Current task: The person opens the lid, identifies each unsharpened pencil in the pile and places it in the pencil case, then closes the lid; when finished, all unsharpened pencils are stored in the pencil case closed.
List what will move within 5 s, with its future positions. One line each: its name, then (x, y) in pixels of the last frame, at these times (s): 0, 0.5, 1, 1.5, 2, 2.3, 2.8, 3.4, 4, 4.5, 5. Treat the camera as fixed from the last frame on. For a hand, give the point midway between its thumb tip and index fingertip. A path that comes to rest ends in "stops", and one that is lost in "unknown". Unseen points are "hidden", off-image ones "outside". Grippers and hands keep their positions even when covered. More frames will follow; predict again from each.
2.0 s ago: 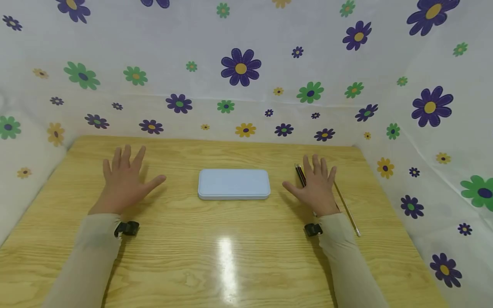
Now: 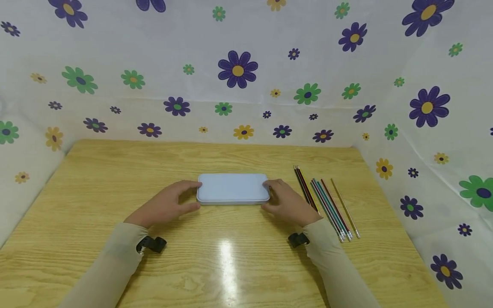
light blue pencil case: (233, 189) (233, 194) (231, 196) (229, 198) (229, 198) (229, 199) (229, 199) (232, 203) (232, 199) (232, 197) (233, 190)
right hand: (263, 194) (263, 196) (258, 198) (254, 201) (254, 202) (254, 202) (255, 202) (258, 199) (261, 192) (264, 178) (266, 162)

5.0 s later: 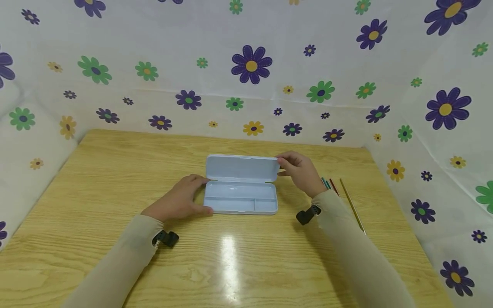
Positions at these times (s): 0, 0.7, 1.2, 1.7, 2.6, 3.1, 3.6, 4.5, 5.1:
yellow pencil: (353, 207) (353, 207) (353, 207) (353, 207) (353, 207) (355, 206) (358, 206) (331, 183) (272, 176)
right hand: (276, 160) (277, 157) (273, 163) (293, 171) (350, 207) (355, 214) (359, 215) (338, 192) (286, 183)

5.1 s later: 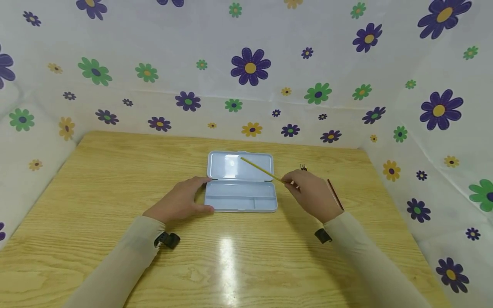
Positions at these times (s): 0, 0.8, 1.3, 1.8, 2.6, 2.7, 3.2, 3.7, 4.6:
yellow pencil: (271, 175) (238, 191) stops
red pencil: (337, 198) (337, 198) (337, 198) (337, 198) (337, 198) (337, 198) (337, 198) (342, 204) (347, 200)
right hand: (284, 183) (253, 192) (253, 192) (255, 192) (333, 198) (341, 205) (348, 219) (346, 220) (355, 213)

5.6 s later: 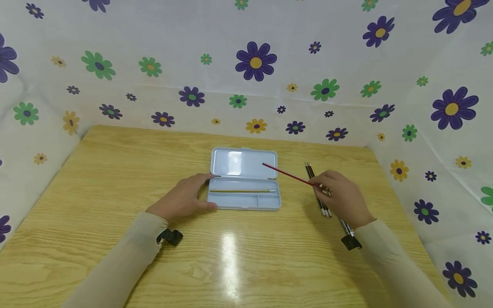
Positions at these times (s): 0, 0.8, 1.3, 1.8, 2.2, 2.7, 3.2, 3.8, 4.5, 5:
red pencil: (293, 176) (249, 181) (243, 186) stops
right hand: (312, 186) (270, 185) (260, 186) (259, 187) (259, 187) (266, 185) (327, 193) (346, 218) (348, 216) (354, 216)

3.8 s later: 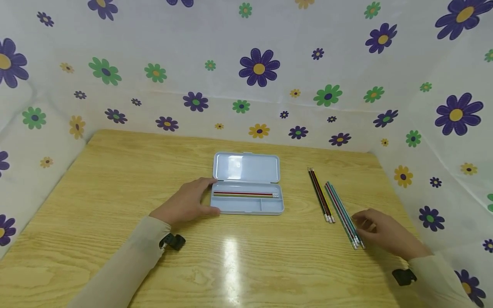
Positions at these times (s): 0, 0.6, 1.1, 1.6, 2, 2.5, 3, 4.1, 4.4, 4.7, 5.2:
teal striped pencil: (345, 213) (346, 210) (350, 210) (349, 199) (338, 193) (309, 186) (272, 186) (247, 188) stops
right hand: (350, 223) (351, 222) (358, 221) (358, 213) (349, 205) (325, 197) (293, 192) (264, 188) (264, 189) (263, 189) (268, 190)

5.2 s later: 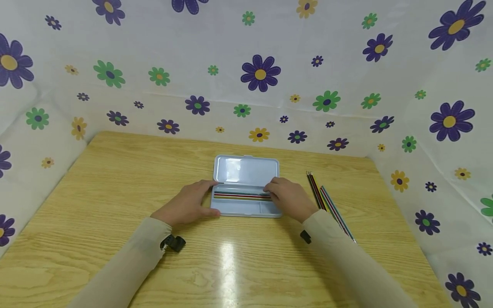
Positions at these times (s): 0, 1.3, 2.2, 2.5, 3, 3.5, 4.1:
teal striped pencil: (339, 215) (339, 215) (341, 212) (342, 210) (341, 205) (335, 194) (315, 190)
right hand: (268, 193) (345, 229) (346, 225) (347, 223) (348, 219) (344, 208) (330, 202)

